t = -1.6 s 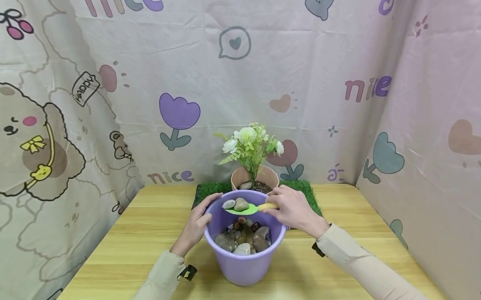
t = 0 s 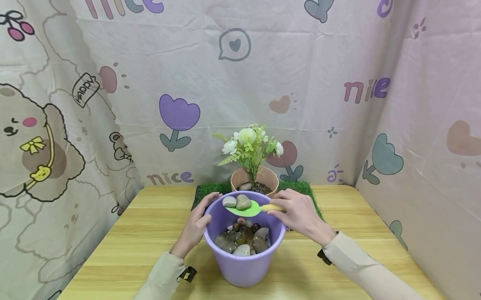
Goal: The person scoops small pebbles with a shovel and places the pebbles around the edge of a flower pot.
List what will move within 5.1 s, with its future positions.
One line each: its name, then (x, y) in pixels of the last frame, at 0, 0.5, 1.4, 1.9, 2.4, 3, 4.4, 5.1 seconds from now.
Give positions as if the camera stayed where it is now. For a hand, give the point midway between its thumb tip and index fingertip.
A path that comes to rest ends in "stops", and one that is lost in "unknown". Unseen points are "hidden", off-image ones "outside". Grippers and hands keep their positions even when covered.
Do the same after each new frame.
green shovel with orange handle: (256, 209) (267, 200) (279, 188) (277, 185) (276, 187) (274, 188) (269, 196) (266, 207)
light gray oval pebble: (229, 202) (241, 191) (258, 177) hidden hidden hidden hidden hidden
beige rounded pebble: (243, 202) (254, 192) (269, 180) (265, 187) stops
right hand: (265, 211) (276, 203) (285, 193) (283, 191) (281, 191) (279, 194) (277, 202) (274, 211)

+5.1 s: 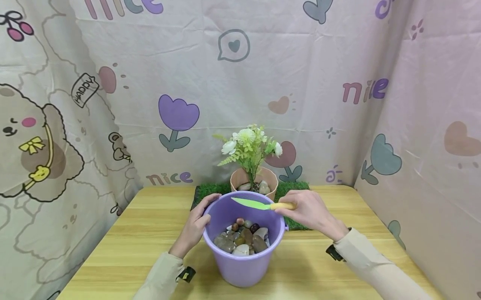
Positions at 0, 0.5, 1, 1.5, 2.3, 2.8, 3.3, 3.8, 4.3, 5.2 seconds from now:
green shovel with orange handle: (265, 207) (261, 217) (255, 227) (254, 222) (254, 215) (254, 213) (254, 212) (252, 212) (252, 210) (272, 192)
small reddish-brown round pebble: (234, 227) (234, 227) (234, 227) (233, 221) (232, 214) (230, 210) (228, 207) (224, 209) (228, 206) (249, 185)
small pinkish round pebble: (240, 222) (240, 222) (240, 222) (240, 220) (239, 214) (238, 209) (236, 206) (231, 206) (237, 208) (256, 187)
right hand: (273, 211) (268, 220) (262, 226) (260, 223) (259, 218) (260, 216) (260, 215) (258, 214) (260, 213) (279, 194)

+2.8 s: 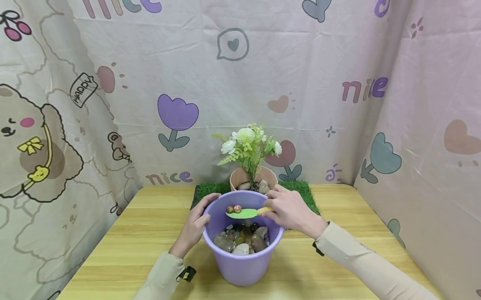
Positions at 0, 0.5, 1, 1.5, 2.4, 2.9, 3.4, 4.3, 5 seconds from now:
green shovel with orange handle: (254, 212) (254, 211) (252, 211) (252, 210) (271, 191) (279, 183) (275, 179) stops
small reddish-brown round pebble: (230, 209) (228, 207) (224, 208) (227, 205) (249, 184) (261, 179) (263, 178) hidden hidden
small pinkish round pebble: (238, 208) (235, 206) (230, 205) (237, 207) (256, 187) (267, 180) hidden hidden hidden
right hand: (260, 215) (259, 214) (258, 213) (259, 212) (278, 194) (284, 187) stops

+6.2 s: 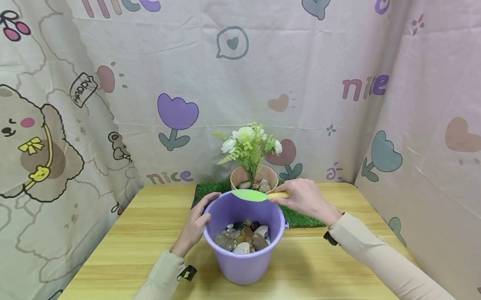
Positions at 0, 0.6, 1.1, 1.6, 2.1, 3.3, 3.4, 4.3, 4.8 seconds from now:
green shovel with orange handle: (264, 197) (259, 209) (257, 221) (259, 228) (252, 234) (247, 227) (246, 226) (248, 215) (250, 213)
large gray-brown oval pebble: (224, 242) (224, 242) (224, 242) (224, 242) (224, 242) (226, 230) (226, 230) (226, 216) (226, 213)
right hand: (269, 200) (264, 212) (267, 222) (265, 225) (260, 232) (252, 228) (251, 227) (253, 216) (255, 215)

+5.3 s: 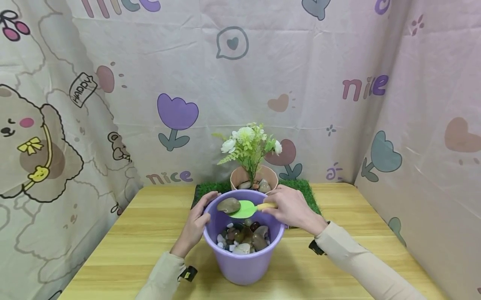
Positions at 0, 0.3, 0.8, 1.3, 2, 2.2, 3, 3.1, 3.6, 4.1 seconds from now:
green shovel with orange handle: (253, 208) (254, 208) (262, 204) (268, 198) (272, 186) (271, 185) (265, 185) (266, 184) (270, 182) (270, 177)
large gray-brown oval pebble: (228, 205) (229, 205) (238, 202) (246, 195) (253, 181) (252, 180) (248, 187) (248, 188) hidden hidden
right hand: (257, 211) (258, 210) (266, 207) (274, 201) (277, 189) (275, 187) (268, 188) (269, 187) (277, 180) (274, 176)

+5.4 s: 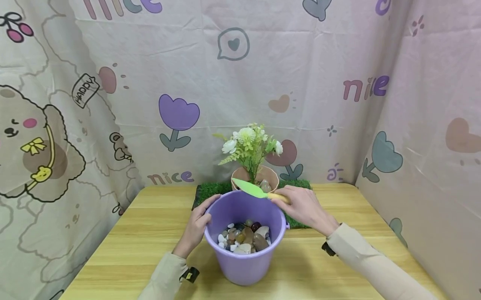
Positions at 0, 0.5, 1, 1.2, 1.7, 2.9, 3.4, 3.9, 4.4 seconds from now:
green shovel with orange handle: (263, 194) (262, 206) (260, 221) (264, 228) (258, 231) (249, 229) (248, 231) (249, 230) (248, 225)
amber translucent pebble: (240, 238) (240, 238) (240, 238) (240, 238) (240, 238) hidden (233, 232) (233, 229) (230, 225)
right hand: (269, 201) (268, 212) (267, 224) (271, 229) (264, 230) (255, 223) (252, 231) (255, 229) (255, 227)

